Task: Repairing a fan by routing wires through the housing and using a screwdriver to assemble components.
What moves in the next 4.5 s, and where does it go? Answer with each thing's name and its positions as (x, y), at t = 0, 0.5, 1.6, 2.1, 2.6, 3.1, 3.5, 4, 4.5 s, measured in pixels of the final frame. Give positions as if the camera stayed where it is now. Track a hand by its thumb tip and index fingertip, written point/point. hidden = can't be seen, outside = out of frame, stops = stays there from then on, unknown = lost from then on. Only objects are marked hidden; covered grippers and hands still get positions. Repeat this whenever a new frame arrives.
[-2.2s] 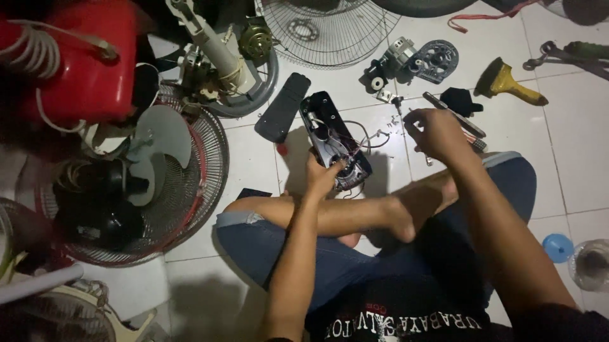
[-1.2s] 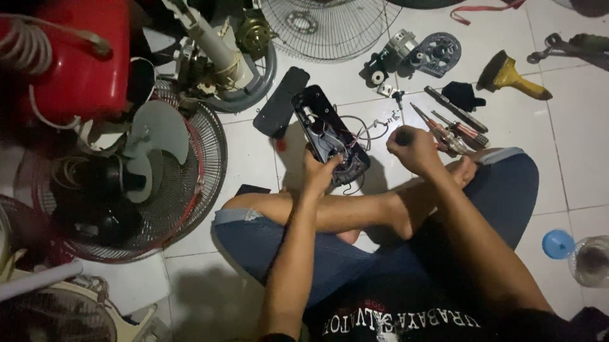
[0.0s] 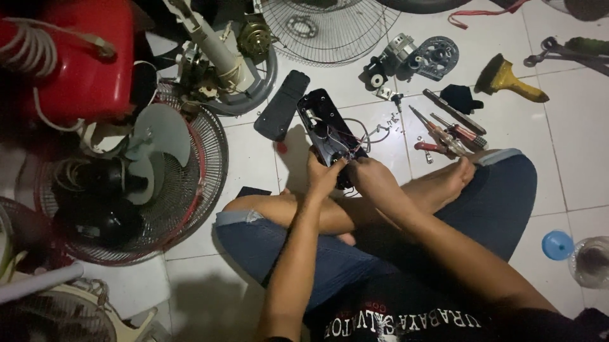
screwdriver with clear and orange handle: (439, 133) (439, 133) (442, 121) (413, 159) (388, 168) (388, 165) (387, 163) (387, 163) (385, 170)
right hand: (352, 171)/(352, 169) (356, 173)/(356, 170) (452, 135)/(458, 134) (443, 183)/(443, 155) (395, 180)/(398, 166) (398, 179)/(397, 158) (401, 178)/(407, 158) (401, 171)/(406, 148) (404, 182)/(399, 166)

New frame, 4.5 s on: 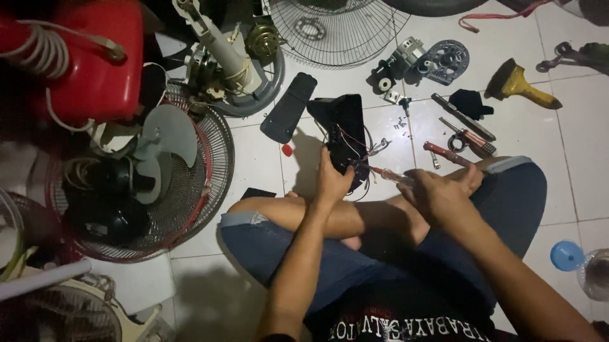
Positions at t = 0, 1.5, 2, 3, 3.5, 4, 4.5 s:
screwdriver with clear and orange handle: (390, 176) (391, 179) (393, 176) (391, 181) (402, 184) (394, 188) (393, 191)
right hand: (409, 188)/(405, 172) (399, 182)/(399, 170) (402, 178)/(401, 171) (403, 182)/(396, 181) (413, 197)/(414, 181) (407, 201)/(405, 189) (402, 207)/(392, 193)

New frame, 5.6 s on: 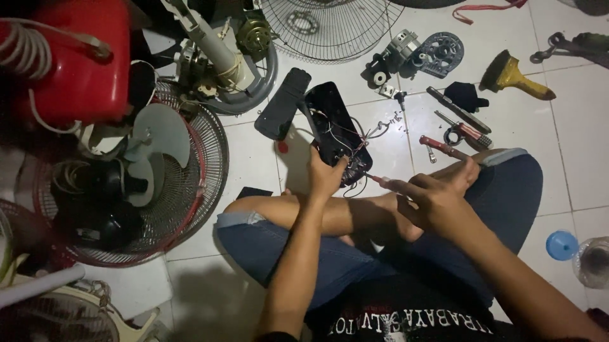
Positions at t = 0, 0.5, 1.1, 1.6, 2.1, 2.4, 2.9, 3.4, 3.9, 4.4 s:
left hand: (347, 159)/(328, 145) (344, 159)/(323, 144) (345, 159)/(325, 145) (344, 158)/(322, 145) (345, 159)/(324, 143) (345, 160)/(326, 145) (345, 161)/(327, 147) (343, 162)/(334, 157) (345, 162)/(334, 150) (340, 161)/(330, 154)
right hand: (396, 200)/(383, 187) (404, 188)/(408, 170) (411, 187)/(415, 168) (410, 187)/(414, 165) (404, 192)/(406, 168) (396, 193)/(407, 175) (397, 206)/(395, 179) (399, 203)/(391, 188) (382, 194)/(384, 182) (392, 191)/(390, 176)

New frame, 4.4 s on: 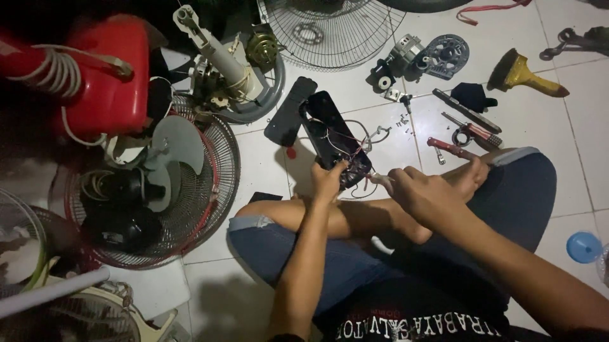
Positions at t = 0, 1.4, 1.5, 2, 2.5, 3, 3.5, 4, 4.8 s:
right hand: (393, 191)/(391, 177) (400, 196)/(397, 194) (400, 209)/(398, 188) (400, 209)/(400, 191) (392, 203)/(389, 194) (389, 189)/(389, 175) (387, 189)/(389, 183) (394, 188)/(387, 175) (401, 193)/(396, 179)

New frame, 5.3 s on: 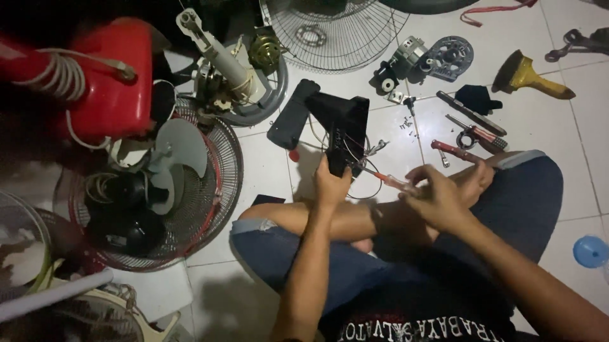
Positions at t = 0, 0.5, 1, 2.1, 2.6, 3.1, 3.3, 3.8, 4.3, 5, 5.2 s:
black fan control housing with wires: (344, 136) (341, 138) (341, 140) (345, 145) (332, 144) (335, 143) (336, 142) (336, 143) (330, 144) (332, 144) (339, 143)
screwdriver with clear and orange handle: (392, 181) (388, 182) (388, 182) (391, 181) (386, 192) (383, 191) (387, 185) (389, 190) (426, 164) (399, 170) (406, 173)
left hand: (347, 169)/(336, 156) (346, 171)/(336, 155) (346, 170)/(336, 157) (348, 171)/(339, 159) (346, 166)/(334, 161) (347, 166)/(335, 159) (347, 168)/(335, 162) (346, 166)/(335, 160) (337, 167)/(329, 158) (340, 155)/(325, 154) (343, 152)/(326, 154)
right hand: (404, 193)/(405, 177) (398, 200)/(394, 183) (396, 194)/(394, 179) (397, 186)/(398, 183) (394, 202)/(395, 190) (386, 199)/(383, 190) (389, 186)/(388, 182) (404, 187)/(399, 185) (441, 179)/(434, 165) (411, 177)/(409, 168) (388, 169)/(388, 152)

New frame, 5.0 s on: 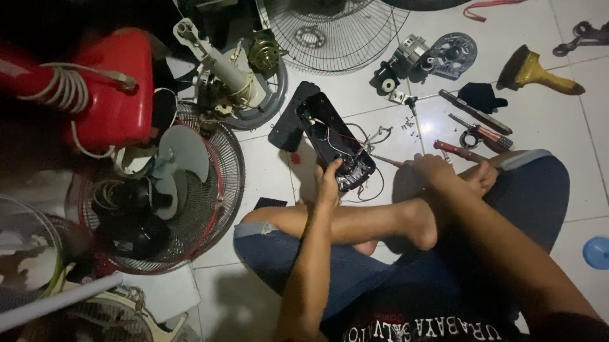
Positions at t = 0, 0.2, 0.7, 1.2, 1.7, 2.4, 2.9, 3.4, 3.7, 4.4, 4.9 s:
black fan control housing with wires: (336, 142) (343, 141) (350, 137) (378, 135) (387, 141) (387, 143) (383, 147) (385, 146) (385, 147) (381, 148) (375, 143)
screwdriver with clear and orange handle: (407, 166) (414, 169) (433, 176) stops
small red knob: (295, 159) (295, 159) (295, 159) (295, 159) (300, 157) (328, 158) (395, 174) (396, 173) (395, 174) (382, 172) (377, 170)
left hand: (344, 153)/(330, 152) (347, 151)/(331, 152) (357, 162)/(341, 150) (366, 173)/(356, 148) (309, 161)/(296, 148) (341, 165)/(321, 151) (399, 185)/(392, 166) (398, 184)/(392, 164) (394, 184)/(394, 163) (380, 171)/(355, 155) (377, 169)/(358, 150)
right hand: (420, 173)/(417, 163) (394, 166)/(394, 148) (361, 182)/(376, 142) (387, 154)/(386, 148) (409, 151)/(406, 157) (395, 157)/(391, 151) (395, 162)/(393, 157) (394, 162)/(394, 158) (394, 162)/(393, 157) (382, 162)/(382, 153) (374, 177)/(378, 157)

